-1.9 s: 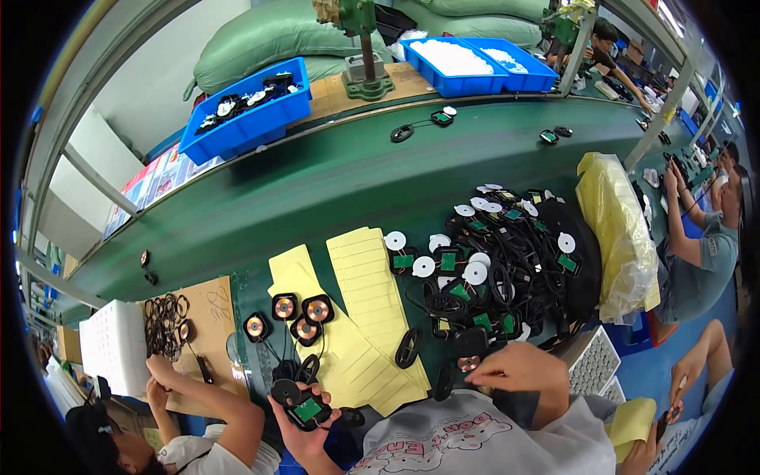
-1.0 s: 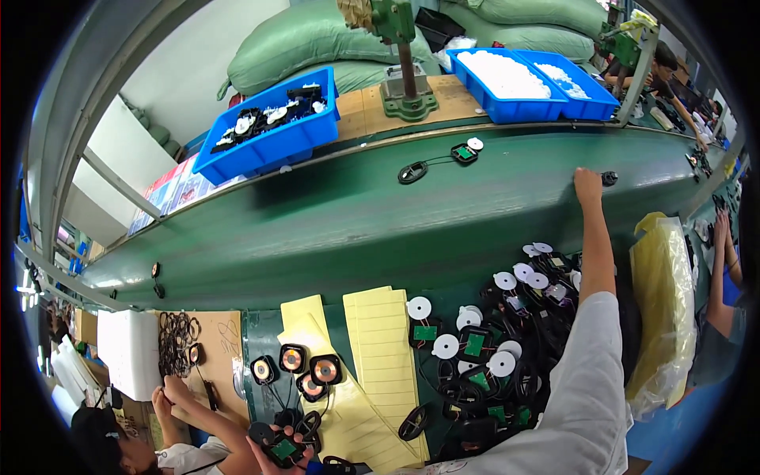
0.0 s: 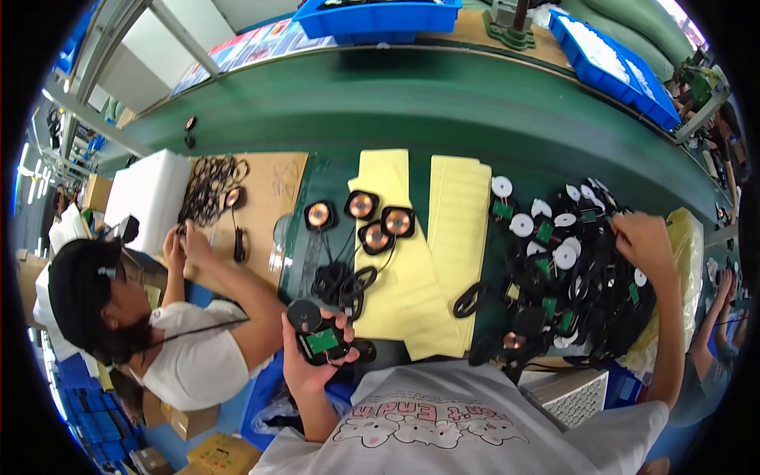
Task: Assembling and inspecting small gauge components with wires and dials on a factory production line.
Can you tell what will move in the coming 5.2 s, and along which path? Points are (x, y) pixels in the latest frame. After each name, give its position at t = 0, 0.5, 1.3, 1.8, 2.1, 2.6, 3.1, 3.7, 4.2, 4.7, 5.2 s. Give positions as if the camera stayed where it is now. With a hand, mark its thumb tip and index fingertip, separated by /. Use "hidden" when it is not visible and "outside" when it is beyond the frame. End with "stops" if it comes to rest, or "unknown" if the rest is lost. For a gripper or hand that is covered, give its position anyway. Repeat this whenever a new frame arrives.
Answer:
black coil module with cable: (321, 341) (347, 369) (376, 340) (366, 405) (374, 407) (386, 394) (385, 401) (396, 409) (395, 419) (395, 414) (398, 410)
black coil module with cable: (591, 216) (574, 232) (574, 232) (574, 232) (574, 232) (574, 232) (574, 232) (574, 232) hidden hidden hidden
small yellow adhesive strip: hidden hidden (414, 267) (395, 376) (400, 373) (407, 360) (476, 352) hidden hidden hidden hidden
left hand: (284, 309)/(322, 309) (325, 327)/(369, 327) (356, 304)/(394, 309) (356, 338)/(418, 334) (365, 336)/(428, 334) (373, 331)/(426, 324) (367, 336)/(428, 330) (376, 348)/(433, 340) (399, 392)/(422, 348) (399, 395)/(417, 353) (397, 379)/(416, 351)
right hand: (620, 237)/(615, 221) (504, 277)/(494, 258) (417, 278)/(419, 275) (415, 375)/(415, 368) (418, 372)/(419, 365) (419, 370)/(416, 370) (466, 353)/(481, 344) (437, 363)/(434, 354) (438, 386)/(439, 377) (433, 381)/(441, 380) (431, 379)/(443, 383)

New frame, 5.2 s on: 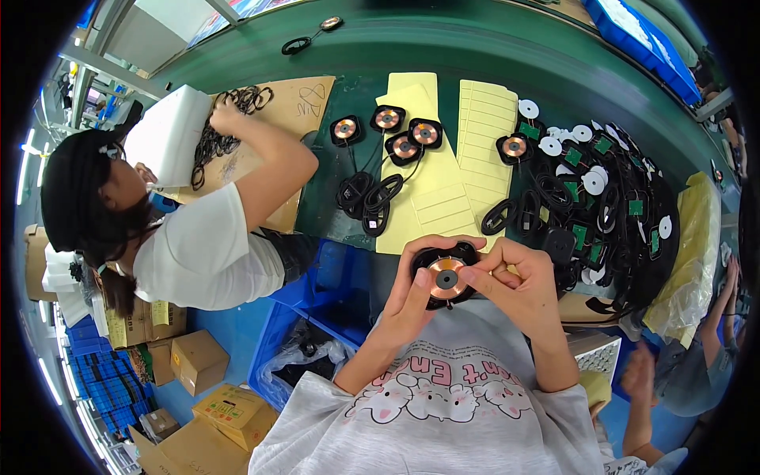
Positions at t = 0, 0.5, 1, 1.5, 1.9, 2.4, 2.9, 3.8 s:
black coil module with cable: (444, 275) (443, 273) (314, 106) (296, 101) stops
black coil module with cable: (513, 147) (513, 147) (514, 147) (551, 134) (326, 121) (282, 129) stops
black coil module with cable: (387, 119) (387, 119) (387, 119) (387, 119) (387, 119) (380, 117) (338, 101) (338, 101)
black coil module with cable: (403, 147) (403, 147) (403, 147) (403, 147) (403, 147) (391, 146) (360, 129) (360, 129)
black coil module with cable: (425, 133) (425, 133) (425, 133) (425, 133) (425, 133) (409, 127) (374, 111) (374, 111)
black coil module with cable: (530, 131) (530, 131) (530, 131) (530, 131) (530, 131) (530, 131) (530, 131) (451, 254)
white round backing paper: hidden hidden hidden hidden (528, 110) (528, 110) (528, 110) (454, 221)
left hand: (431, 268)/(451, 238) (446, 273)/(447, 242) (312, 111)/(305, 103) (449, 153)/(447, 126) (334, 127)/(336, 123) (395, 164)/(392, 133) (418, 171)/(414, 155) (450, 240)/(472, 216)
right hand: (466, 276)/(479, 283) (461, 272)/(482, 279) (526, 144)/(545, 160) (564, 146)/(565, 171) (460, 161)/(461, 163) (450, 222)/(459, 188) (526, 174)/(540, 178) (464, 206)/(453, 195)

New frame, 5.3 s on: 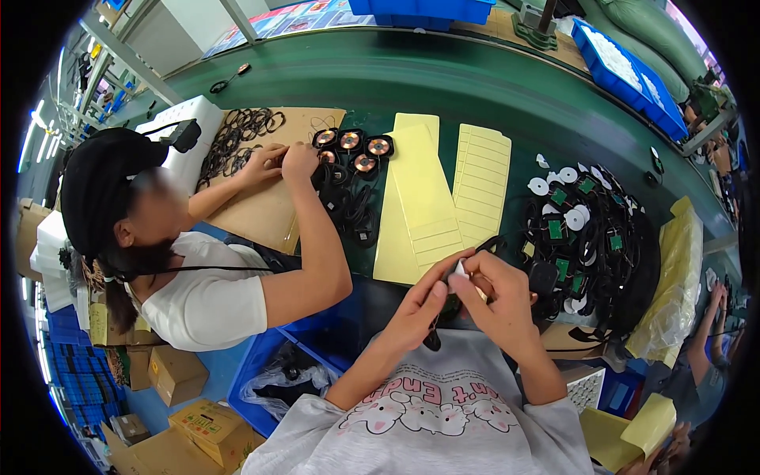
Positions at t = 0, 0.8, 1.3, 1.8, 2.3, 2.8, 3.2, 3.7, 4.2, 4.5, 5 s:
black coil module with cable: (451, 297) (414, 274) (427, 261) (430, 262) (420, 294) (429, 289) (432, 290) (432, 285) (413, 275) (405, 269) (420, 277)
black coil module with cable: (657, 163) (657, 163) (657, 163) (657, 163) (657, 163) (657, 163) (657, 163) (657, 163) (657, 163) (590, 112) (597, 205)
small yellow adhesive strip: hidden hidden hidden (469, 220) (426, 294) (427, 287) (433, 290) hidden hidden hidden hidden
white round backing paper: (460, 270) (491, 236) (485, 251) (477, 269) (467, 291) hidden hidden hidden hidden hidden hidden
left hand: (447, 282)/(466, 254) (406, 241)/(431, 234) (418, 228)/(438, 223) (417, 231)/(431, 218) (403, 255)/(415, 228) (409, 258)/(416, 231) (416, 257)/(422, 230) (414, 252)/(420, 226) (392, 247)/(403, 228) (382, 242)/(391, 225) (402, 244)/(429, 236)
right hand: (462, 283)/(468, 285) (492, 219)/(489, 226) (459, 226)/(460, 219) (476, 227)/(476, 225) (439, 293)/(439, 288) (444, 298)/(443, 292) (442, 297)/(442, 291) (448, 286)/(450, 284) (540, 150)/(539, 149) (559, 139)/(566, 139) (576, 245)/(583, 239)

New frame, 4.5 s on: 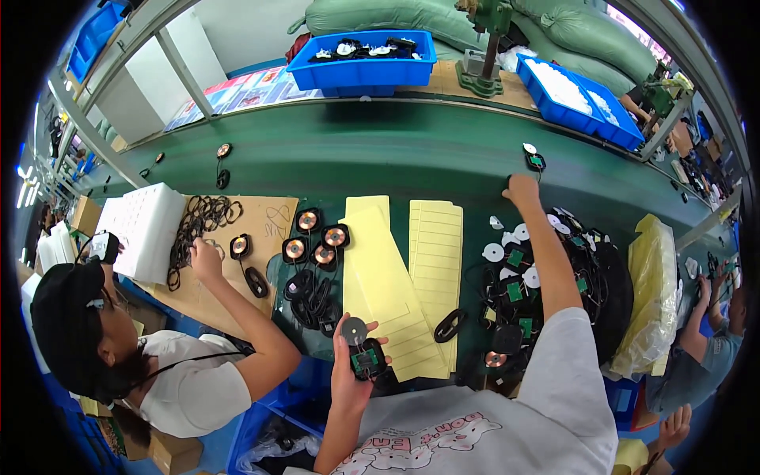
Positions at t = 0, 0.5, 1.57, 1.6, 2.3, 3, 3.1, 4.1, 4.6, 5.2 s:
black coil module with cable: (366, 359) (381, 366) (373, 386) (375, 386) (404, 391) (413, 392) (423, 393) (424, 378) stops
black coil module with cable: (536, 162) (547, 273) hidden hidden hidden hidden hidden hidden hidden hidden
left hand: (340, 336)/(348, 315) (360, 335)/(385, 322) (343, 354)/(375, 348) (344, 353)/(375, 347) (364, 363)/(389, 356) (373, 360)/(401, 355) (386, 358)/(414, 356) (418, 377)/(428, 343) (424, 396)/(423, 350) (415, 373)/(425, 346)
right hand: (510, 188)/(516, 186) (536, 301)/(542, 292) (597, 354)/(595, 348) (589, 369)/(587, 363) (503, 345)/(509, 338) (537, 415)/(545, 416) (552, 453)/(556, 460) (452, 383)/(452, 374) (443, 382)/(442, 368) (441, 376)/(444, 367)

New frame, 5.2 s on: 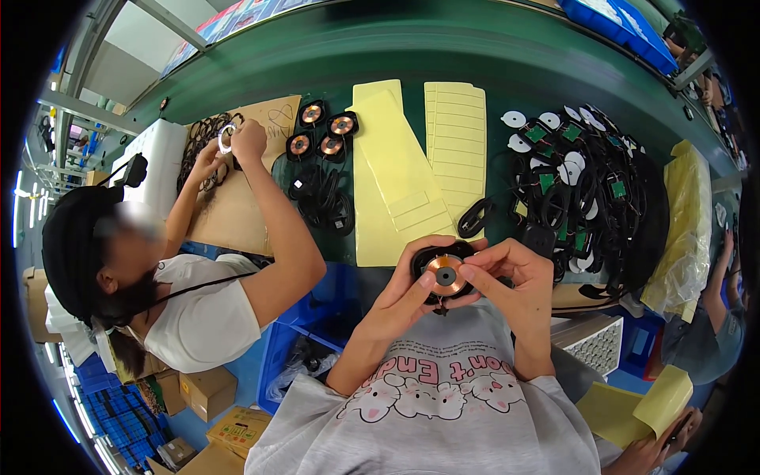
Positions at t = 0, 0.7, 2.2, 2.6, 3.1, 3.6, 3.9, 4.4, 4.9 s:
black coil module with cable: (343, 125) (343, 125) (343, 125) (380, 142) (330, 146) stops
black coil module with cable: (443, 273) (440, 264) (313, 161) (301, 142) (294, 148) stops
black coil module with cable: hidden hidden hidden hidden (715, 359) (715, 359) (715, 359) (408, 143) (366, 141)
left hand: (435, 272)/(448, 238) (440, 261)/(444, 231) (315, 151)/(300, 140) (314, 144)/(298, 131) (348, 190)/(332, 166) (347, 212)/(331, 187) (349, 239)/(333, 216) (441, 244)/(418, 206) (376, 187)/(371, 172)
right hand: (466, 276)/(470, 266) (466, 268)/(471, 258) (423, 352)/(415, 343) (408, 161)/(411, 154) (715, 146)/(709, 140) (422, 233)/(443, 222) (399, 145)/(420, 162) (432, 196)/(437, 186) (433, 228)/(430, 200)

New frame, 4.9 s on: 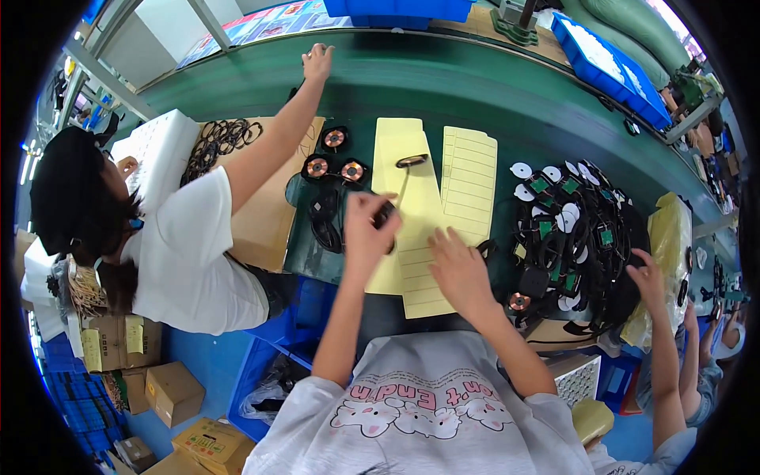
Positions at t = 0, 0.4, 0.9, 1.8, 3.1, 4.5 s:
black coil module with cable: (411, 162) (278, 189) (287, 184) stops
black coil module with cable: (632, 127) (632, 127) (632, 127) (632, 127) (574, 99) (433, 244)
left hand: (394, 214)/(391, 200) (329, 205)/(333, 196) (355, 235)/(354, 215) (417, 271)/(419, 245) (405, 274)/(392, 239) (420, 263)/(392, 193)
right hand: (440, 262)/(440, 234) (430, 258)/(432, 231) (436, 240)/(438, 237) (537, 120)/(544, 126) (566, 105)/(569, 104) (446, 319)/(444, 316)

